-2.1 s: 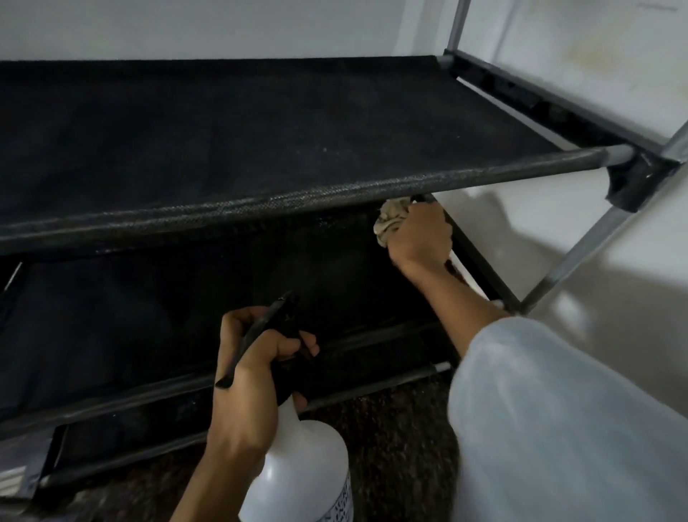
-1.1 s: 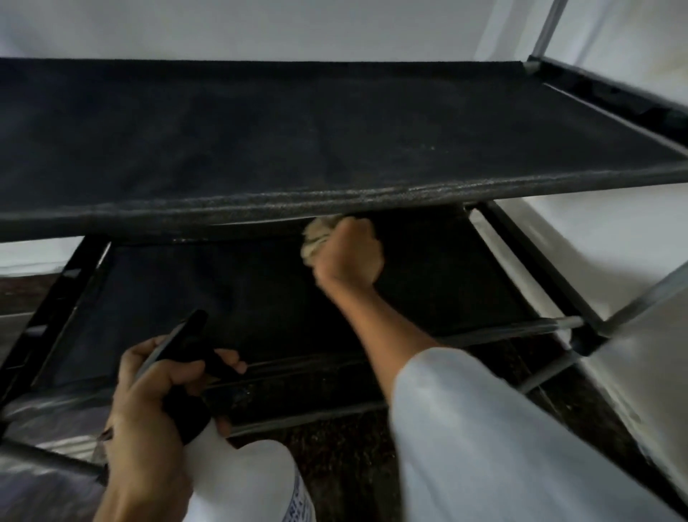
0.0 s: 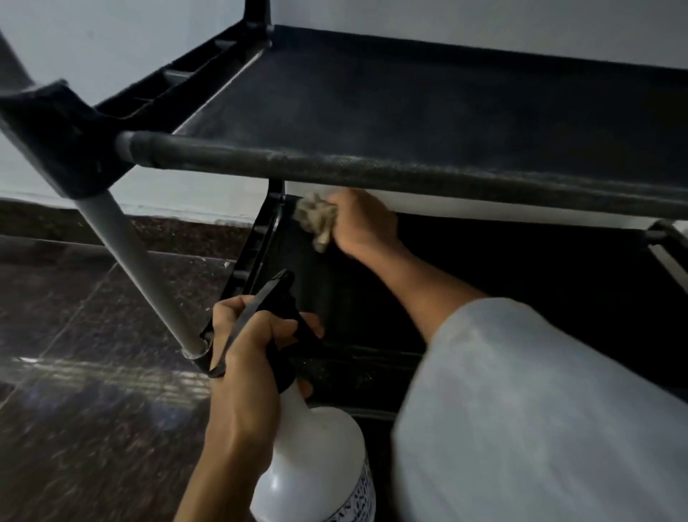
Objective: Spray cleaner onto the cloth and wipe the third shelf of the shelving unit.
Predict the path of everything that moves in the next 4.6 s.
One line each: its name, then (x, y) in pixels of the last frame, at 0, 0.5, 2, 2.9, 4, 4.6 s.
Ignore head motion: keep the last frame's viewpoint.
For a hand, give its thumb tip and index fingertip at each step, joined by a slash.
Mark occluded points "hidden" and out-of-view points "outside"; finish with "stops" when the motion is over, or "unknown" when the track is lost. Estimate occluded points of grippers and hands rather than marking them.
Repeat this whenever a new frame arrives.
beige checked cloth: (316, 217) (392, 225) (517, 291) outside outside outside
right hand: (333, 198)/(330, 199) (413, 211)/(407, 212) (548, 279)/(546, 284) outside/(596, 376) outside outside

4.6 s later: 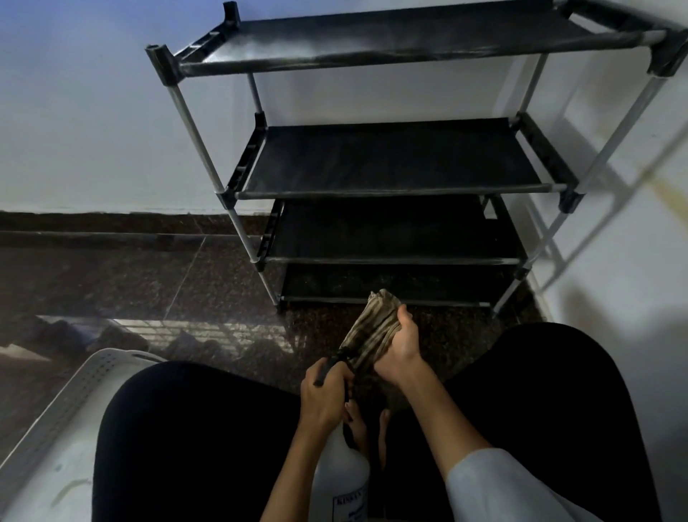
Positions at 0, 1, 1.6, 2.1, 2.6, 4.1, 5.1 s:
white spray bottle with black trigger: (339, 457) (336, 364) (304, 336) (307, 343) (308, 339) (339, 364) (363, 357)
beige checked cloth: (371, 328) (357, 294) (292, 283) (314, 283) (364, 287) (323, 280) (418, 282)
left hand: (347, 368)/(348, 382) (312, 313)/(311, 305) (290, 293)/(296, 298) (295, 300)/(297, 297) (302, 302)/(305, 295) (332, 306)/(324, 310) (355, 305)/(358, 311)
right hand: (400, 306)/(368, 309) (351, 296)/(364, 291) (298, 288)/(303, 285) (317, 285)/(321, 284) (364, 289)/(370, 291) (325, 286)/(323, 283) (428, 290)/(429, 287)

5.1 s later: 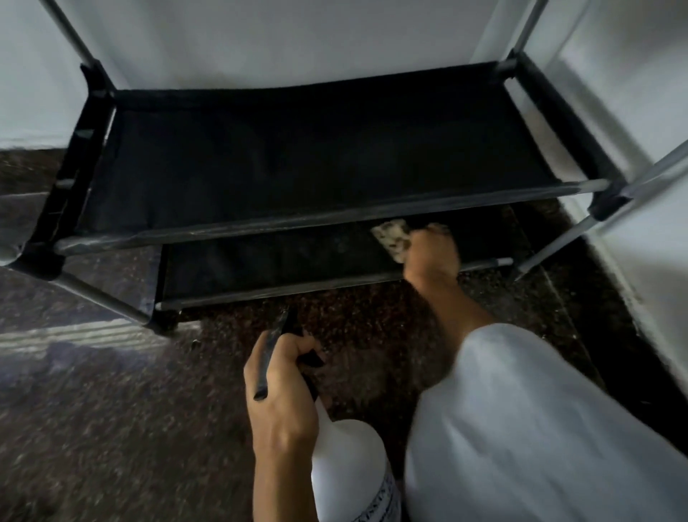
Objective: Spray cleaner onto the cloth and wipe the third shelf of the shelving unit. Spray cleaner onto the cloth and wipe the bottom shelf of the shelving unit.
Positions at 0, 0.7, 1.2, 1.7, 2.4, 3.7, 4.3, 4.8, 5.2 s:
white spray bottle with black trigger: (339, 447) (387, 435) (385, 435) (397, 432) (369, 441) (235, 477) outside hidden hidden
beige checked cloth: (398, 238) (417, 230) (450, 231) (462, 234) (459, 233) (182, 292) (319, 352) hidden hidden
left hand: (304, 330)/(311, 326) (355, 335)/(370, 332) (342, 340)/(350, 328) (355, 334)/(376, 326) (336, 339)/(329, 330) (182, 378)/(185, 377) outside/(65, 332) unknown
right hand: (416, 249)/(416, 243) (419, 246)/(414, 244) (444, 250)/(446, 239) (474, 248)/(470, 243) (479, 249)/(472, 238) (192, 297)/(174, 278) (338, 315)/(312, 319) unknown

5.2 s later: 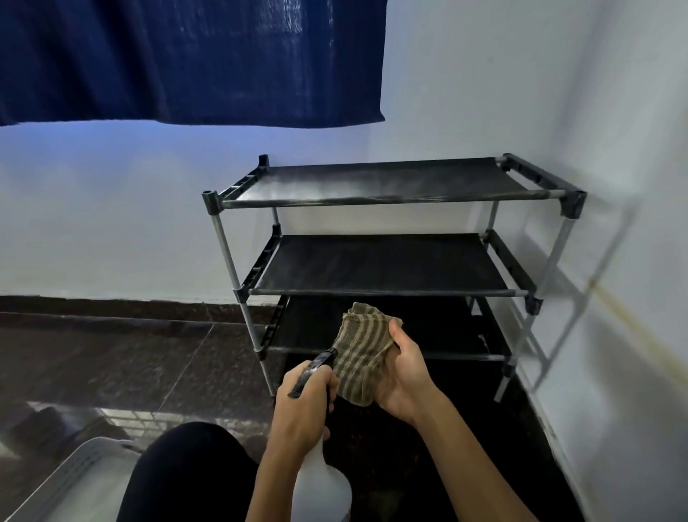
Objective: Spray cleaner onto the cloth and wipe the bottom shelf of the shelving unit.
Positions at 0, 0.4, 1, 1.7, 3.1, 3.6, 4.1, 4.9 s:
white spray bottle with black trigger: (316, 474) (322, 474) (310, 472) (223, 317) (220, 304) (215, 296) (224, 289) (276, 275)
beige checked cloth: (362, 352) (363, 344) (352, 338) (277, 168) (347, 208) (309, 208) (276, 211) (328, 216)
left hand: (335, 378)/(332, 391) (336, 390)/(334, 404) (321, 386)/(320, 404) (225, 237)/(230, 228) (221, 234)/(234, 199) (215, 227)/(235, 199) (221, 216)/(236, 207) (281, 204)/(305, 211)
right hand: (393, 322)/(351, 333) (401, 319)/(360, 324) (389, 312)/(348, 317) (266, 187)/(274, 140) (338, 215)/(333, 210) (309, 224)/(297, 218) (269, 221)/(254, 210) (327, 216)/(305, 211)

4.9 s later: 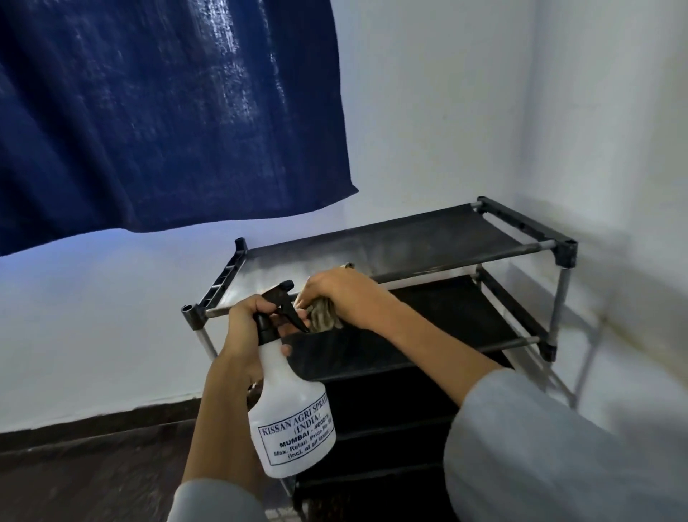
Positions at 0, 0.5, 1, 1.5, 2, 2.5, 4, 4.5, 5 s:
white spray bottle with black trigger: (287, 398) (293, 401) (292, 402) (395, 375) (398, 375) (395, 375) (231, 478) (252, 459) (251, 459)
beige checked cloth: (326, 307) (455, 274) (503, 265) (439, 279) (447, 280) (441, 276) (285, 394) (318, 399) (324, 396)
left hand: (276, 310)/(305, 318) (288, 319)/(290, 302) (286, 318)/(292, 287) (398, 286)/(404, 273) (400, 292)/(400, 263) (399, 293)/(404, 263) (217, 396)/(210, 360) (232, 389)/(245, 372) (234, 387)/(247, 376)
right hand: (325, 308)/(301, 306) (469, 281)/(438, 279) (509, 281)/(485, 274) (431, 277)/(421, 269) (456, 289)/(455, 262) (445, 288)/(447, 257) (285, 403)/(278, 403) (335, 409)/(315, 410) (341, 411)/(319, 410)

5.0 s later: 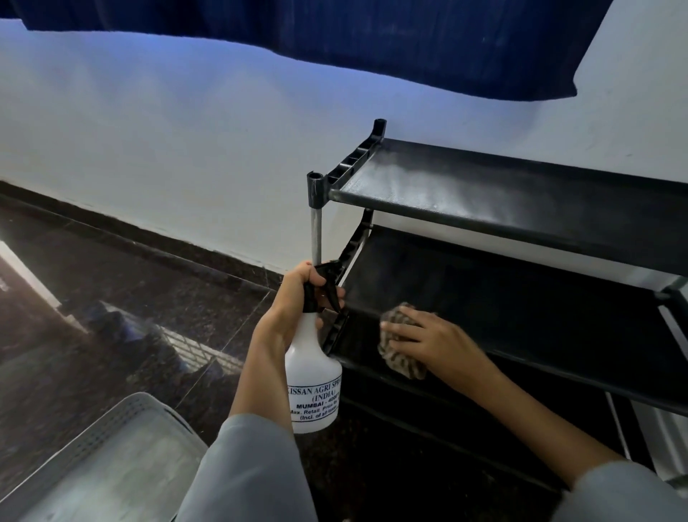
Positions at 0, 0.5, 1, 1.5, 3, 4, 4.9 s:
white spray bottle with black trigger: (310, 366) (306, 363) (320, 361) (312, 363) (426, 408) (419, 406) (485, 423)
beige checked cloth: (401, 341) (391, 342) (423, 350) (380, 337) (613, 413) (478, 366) (657, 411)
left hand: (319, 285)/(335, 281) (318, 282)/(337, 288) (326, 282)/(341, 282) (324, 279)/(341, 280) (457, 334)/(474, 337) (452, 331)/(464, 337) (528, 349)/(548, 362)
right hand: (412, 365)/(391, 352) (402, 361)/(382, 350) (423, 359)/(410, 351) (385, 337)/(374, 337) (621, 405)/(594, 404) (478, 373)/(465, 363) (676, 429)/(684, 403)

